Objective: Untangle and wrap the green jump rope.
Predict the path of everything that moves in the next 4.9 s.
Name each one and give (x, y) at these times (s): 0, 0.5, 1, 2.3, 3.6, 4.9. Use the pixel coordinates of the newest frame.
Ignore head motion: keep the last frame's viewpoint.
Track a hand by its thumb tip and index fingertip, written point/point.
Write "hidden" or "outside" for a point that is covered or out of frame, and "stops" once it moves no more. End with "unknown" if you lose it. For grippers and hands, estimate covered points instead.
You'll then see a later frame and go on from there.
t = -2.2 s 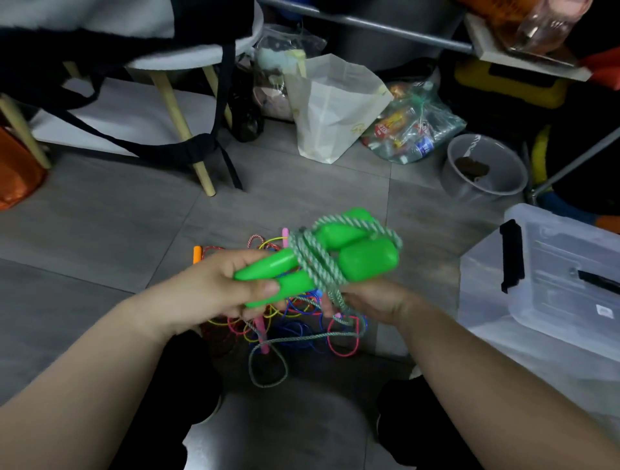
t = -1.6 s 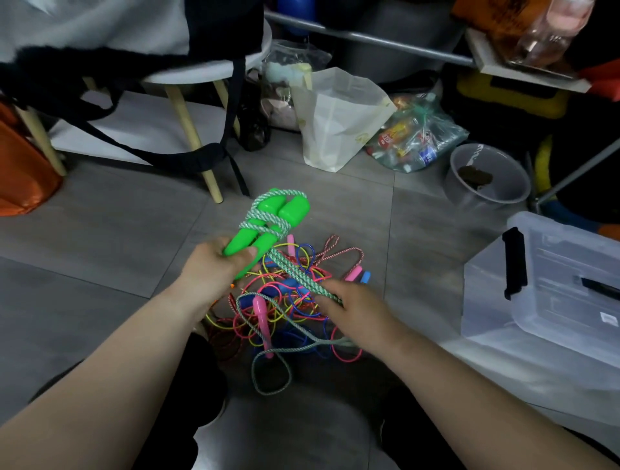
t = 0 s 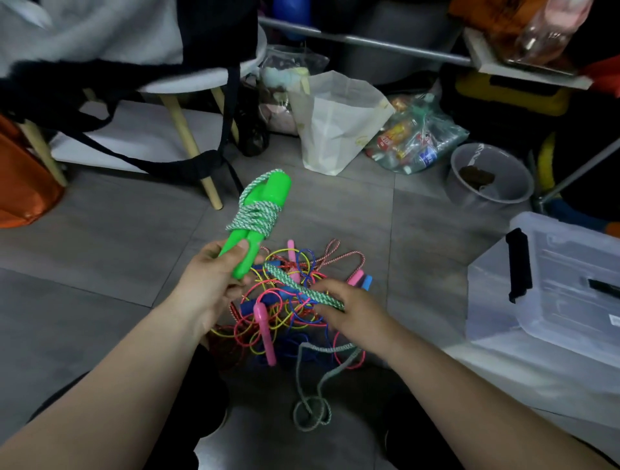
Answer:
green jump rope: (257, 219) (268, 248) (306, 323) (255, 236) (335, 331) (275, 286)
left hand: (248, 240)/(253, 246) (256, 264)/(240, 254) (286, 325)/(291, 310) (242, 245)/(235, 250) (306, 337)/(302, 322) (255, 280)/(254, 267)
right hand: (309, 303)/(302, 285) (318, 306)/(315, 300) (334, 295)/(326, 288) (290, 321)/(301, 329) (318, 282)/(317, 272) (316, 288)/(309, 276)

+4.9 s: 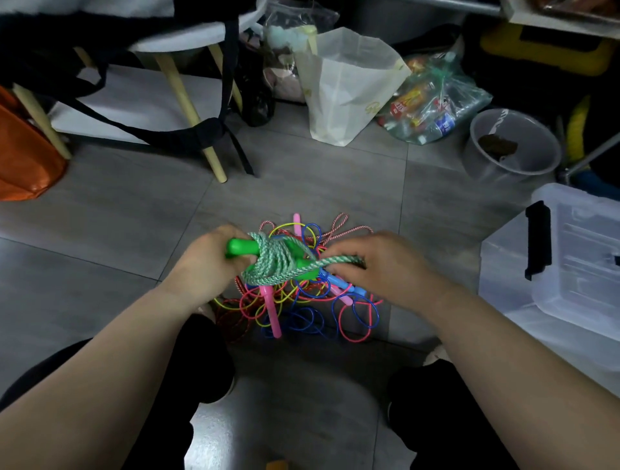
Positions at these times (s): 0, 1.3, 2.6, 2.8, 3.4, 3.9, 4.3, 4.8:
green jump rope: (275, 260) (278, 217) (309, 215) (294, 200) (315, 208) (326, 221) (289, 235) (304, 244)
left hand: (255, 253)/(253, 240) (249, 217)/(251, 221) (275, 219)/(283, 223) (264, 209)/(269, 216) (298, 231)/(297, 209) (298, 221)/(277, 210) (294, 223)/(310, 228) (297, 239)/(328, 239)
right hand: (318, 262)/(311, 250) (292, 280)/(300, 268) (330, 232)/(329, 246) (312, 236)/(306, 206) (329, 206)/(346, 228) (328, 220)/(330, 220) (308, 230)/(305, 221) (330, 212)/(346, 212)

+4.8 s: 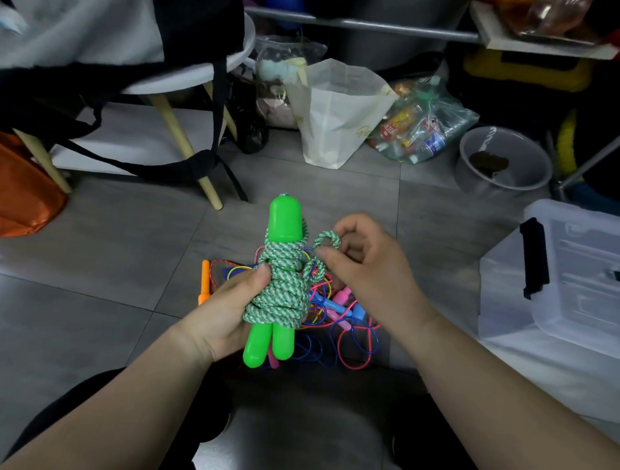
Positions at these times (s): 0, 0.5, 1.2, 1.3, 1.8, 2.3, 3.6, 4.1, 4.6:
green jump rope: (282, 283) (280, 275) (286, 272) (286, 274) (287, 276) (285, 271) (291, 273) (277, 269) (285, 275)
left hand: (266, 284)/(308, 276) (301, 260)/(305, 275) (304, 275)/(295, 258) (305, 276)/(294, 260) (304, 283)/(287, 255) (307, 281)/(294, 251) (317, 262)/(303, 240) (287, 258)/(286, 242) (288, 261)/(294, 247)
right hand: (310, 247)/(324, 248) (303, 263)/(304, 259) (296, 260)/(301, 258) (294, 264)/(298, 261) (299, 273)/(297, 264) (306, 259)/(313, 261) (316, 261)/(326, 264) (300, 270)/(299, 263) (299, 274)/(305, 265)

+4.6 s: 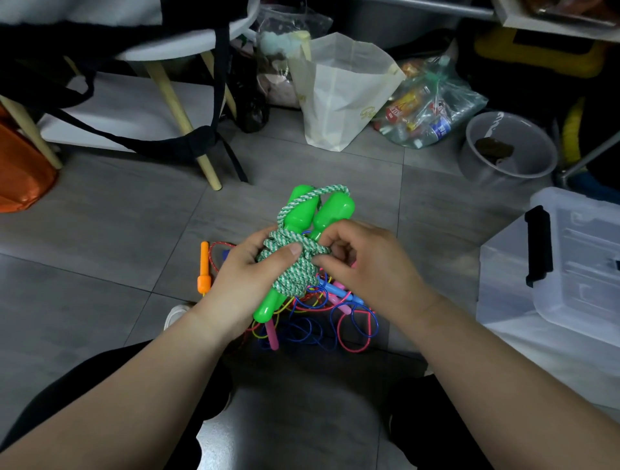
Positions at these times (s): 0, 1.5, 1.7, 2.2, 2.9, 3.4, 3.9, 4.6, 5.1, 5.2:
green jump rope: (295, 256) (301, 250) (298, 249) (286, 265) (283, 265) (286, 267) (284, 265) (290, 262) (351, 227) (378, 222)
left hand: (299, 242)/(307, 227) (314, 265)/(306, 225) (310, 265)/(314, 229) (315, 248)/(301, 245) (304, 254)/(300, 241) (301, 248)/(305, 238) (308, 254)/(306, 247) (291, 234)/(308, 245) (338, 214)/(362, 223) (366, 211)/(384, 222)
right hand: (310, 255)/(316, 246) (312, 251)/(300, 246) (324, 254)/(319, 258) (312, 264)/(321, 272) (307, 262)/(311, 266) (324, 233)/(327, 238) (339, 221)/(337, 230) (339, 225)/(331, 230) (339, 246)/(344, 237) (369, 236)/(375, 226)

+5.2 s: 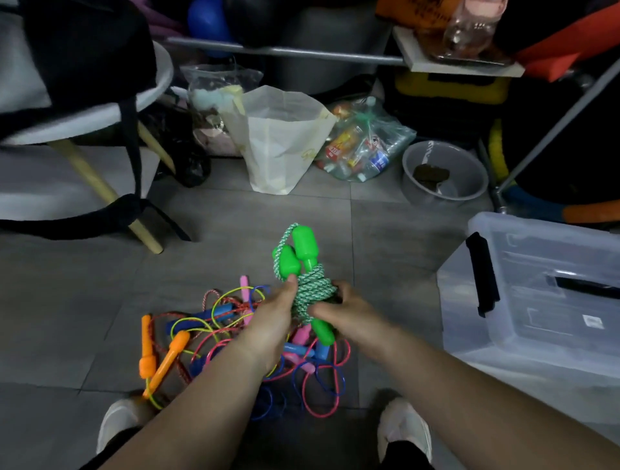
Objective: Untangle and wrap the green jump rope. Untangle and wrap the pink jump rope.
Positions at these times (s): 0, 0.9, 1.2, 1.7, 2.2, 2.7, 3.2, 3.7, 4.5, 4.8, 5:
green jump rope: (311, 285) (367, 264) stops
pink jump rope: (295, 362) (295, 362) (295, 362) (250, 331) (231, 328) (101, 410) hidden hidden hidden hidden hidden
blue jump rope: (285, 385) (285, 385) (285, 385) (275, 386) (271, 374) (314, 269) (309, 268) (282, 275) (280, 330) (257, 398) (267, 391)
left hand: (297, 275)/(319, 282) (311, 325)/(303, 298) (302, 332)/(297, 328) (255, 369)/(243, 338) (231, 353)/(236, 354) (152, 311)/(156, 319) (16, 397)/(35, 366) (229, 384)/(226, 370) (50, 291)/(58, 323) (128, 305)/(120, 334) (137, 303)/(143, 346)
right hand: (299, 307)/(308, 292) (357, 267)/(377, 270) (362, 284)/(375, 275) (297, 341)/(295, 330) (289, 333)/(283, 320) (357, 276)/(350, 253) (394, 315)/(381, 262) (342, 403)/(318, 333) (325, 358)/(311, 324) (260, 391)/(261, 348) (218, 343)/(210, 319)

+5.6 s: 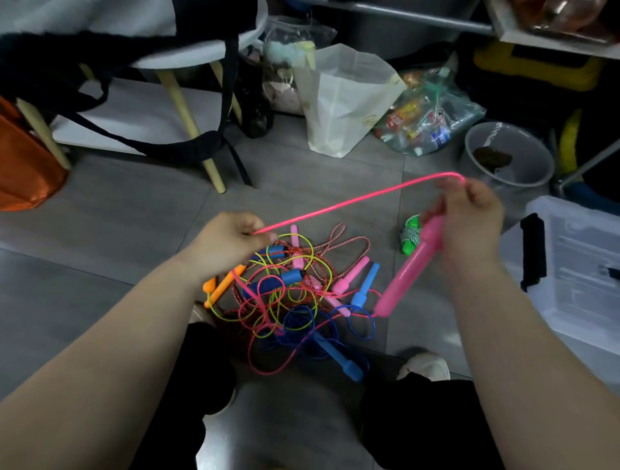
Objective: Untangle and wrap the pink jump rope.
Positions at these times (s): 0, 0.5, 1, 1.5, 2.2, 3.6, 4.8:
pink jump rope: (325, 211) (294, 220) (293, 245) (353, 274) (471, 282) (429, 228) (433, 238)
left hand: (279, 235)/(266, 246) (246, 203)/(253, 230) (291, 248)/(282, 269) (304, 247)/(302, 260) (299, 286)/(288, 300) (353, 255)/(352, 271) (341, 249)/(344, 257)
right hand: (442, 181)/(440, 189) (362, 273)/(356, 252) (307, 243)/(308, 252) (454, 274)/(451, 248) outside (517, 262)/(536, 231) (555, 211)/(524, 235)

